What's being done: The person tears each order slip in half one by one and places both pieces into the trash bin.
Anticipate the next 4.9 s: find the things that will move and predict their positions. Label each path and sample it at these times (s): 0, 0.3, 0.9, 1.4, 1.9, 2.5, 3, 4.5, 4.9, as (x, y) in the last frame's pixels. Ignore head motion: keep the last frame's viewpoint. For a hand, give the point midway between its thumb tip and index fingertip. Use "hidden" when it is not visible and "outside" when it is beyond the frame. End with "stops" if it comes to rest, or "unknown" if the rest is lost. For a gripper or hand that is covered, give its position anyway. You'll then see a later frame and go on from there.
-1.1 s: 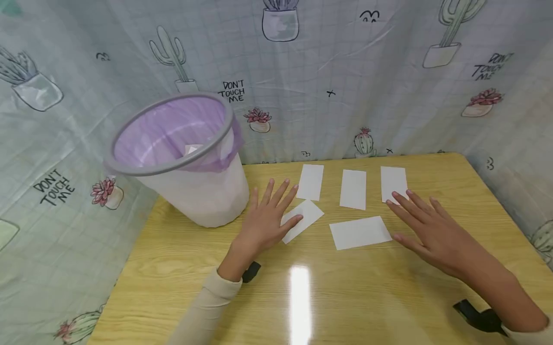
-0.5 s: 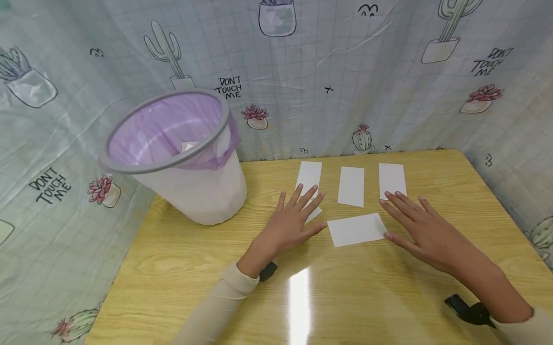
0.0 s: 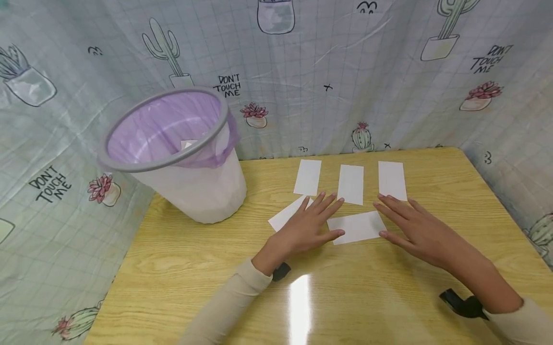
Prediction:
white paper order slip: (357, 228) (357, 228) (357, 228) (354, 228) (354, 229) (353, 226) (352, 220) (336, 200) (329, 201)
left hand: (342, 216) (345, 214) (347, 226) (345, 231) (346, 233) (345, 229) (348, 224) (332, 196) (324, 192)
right hand: (376, 220) (372, 222) (364, 231) (361, 230) (363, 232) (362, 233) (363, 226) (338, 198) (332, 192)

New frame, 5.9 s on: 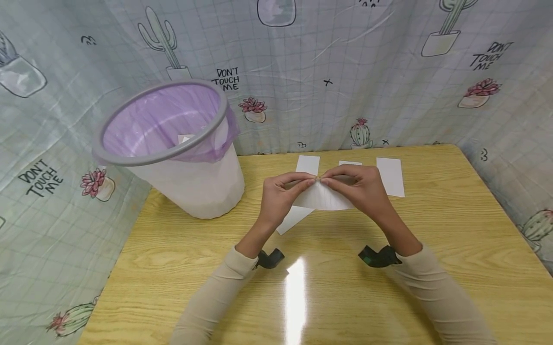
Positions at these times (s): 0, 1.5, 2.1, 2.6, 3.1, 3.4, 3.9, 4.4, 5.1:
white paper order slip: (321, 196) (299, 183) (294, 179) (285, 160) (280, 153) (276, 151) (273, 143) (296, 121) (282, 109)
left hand: (313, 180) (278, 175) (268, 167) (256, 147) (250, 140) (246, 139) (239, 131) (188, 114) (162, 95)
right hand: (322, 181) (312, 173) (306, 162) (300, 141) (294, 130) (290, 129) (286, 121) (297, 100) (276, 88)

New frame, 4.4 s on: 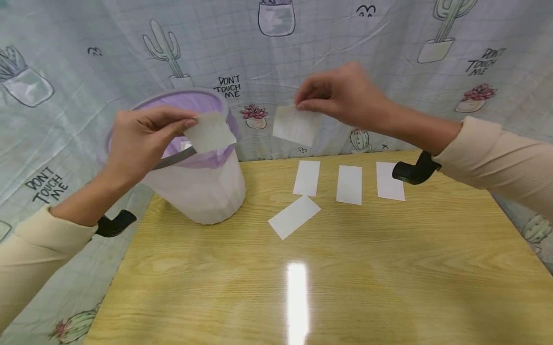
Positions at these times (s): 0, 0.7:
white paper order slip: (296, 126) (282, 115)
left hand: (192, 120) (167, 103)
right hand: (297, 106) (276, 95)

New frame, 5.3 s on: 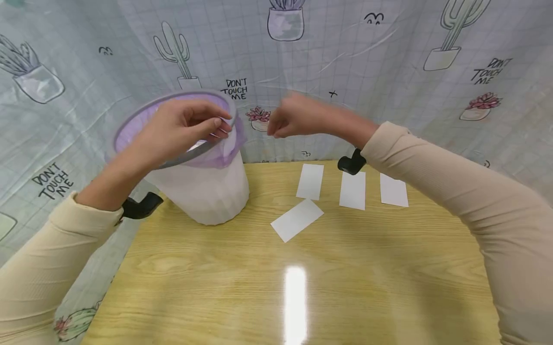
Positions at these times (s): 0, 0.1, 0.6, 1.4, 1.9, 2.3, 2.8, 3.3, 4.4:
left hand: (225, 121) (231, 129) (253, 160) (271, 186) (272, 195) (278, 205) (289, 219) stops
right hand: (272, 136) (274, 139) (286, 158) (293, 177) (299, 187) (298, 210) (304, 218) stops

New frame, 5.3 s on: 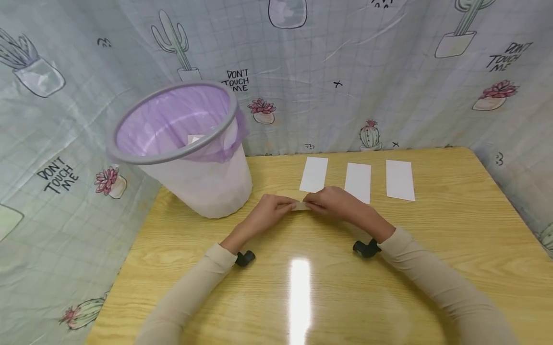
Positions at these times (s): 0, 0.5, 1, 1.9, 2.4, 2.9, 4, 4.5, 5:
white paper order slip: (301, 205) (303, 206) (297, 201) (297, 194) (297, 193) (298, 185) (302, 180) (303, 176) (324, 160)
left hand: (296, 205) (298, 195) (293, 188) (291, 181) (290, 178) (284, 172) (282, 167) (282, 162) (269, 153)
right hand: (305, 207) (304, 197) (297, 189) (296, 181) (297, 178) (303, 171) (315, 163) (316, 158) (326, 145)

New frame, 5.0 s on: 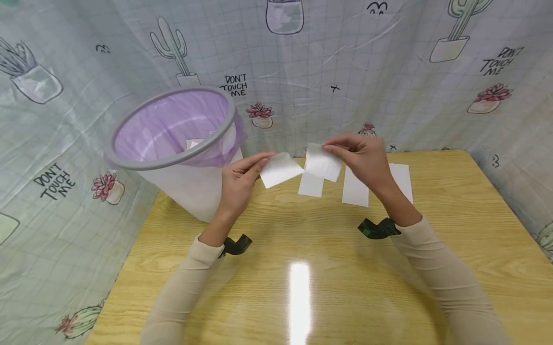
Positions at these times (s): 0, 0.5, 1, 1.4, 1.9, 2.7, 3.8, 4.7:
white paper order slip: (323, 163) (340, 153) (340, 155) (343, 158) (340, 161) (319, 151) (292, 123) (259, 98)
left hand: (268, 157) (253, 150) (255, 151) (258, 152) (264, 153) (261, 134) (235, 101) (179, 57)
right hand: (325, 148) (341, 139) (341, 141) (343, 143) (334, 147) (310, 135) (286, 107) (246, 77)

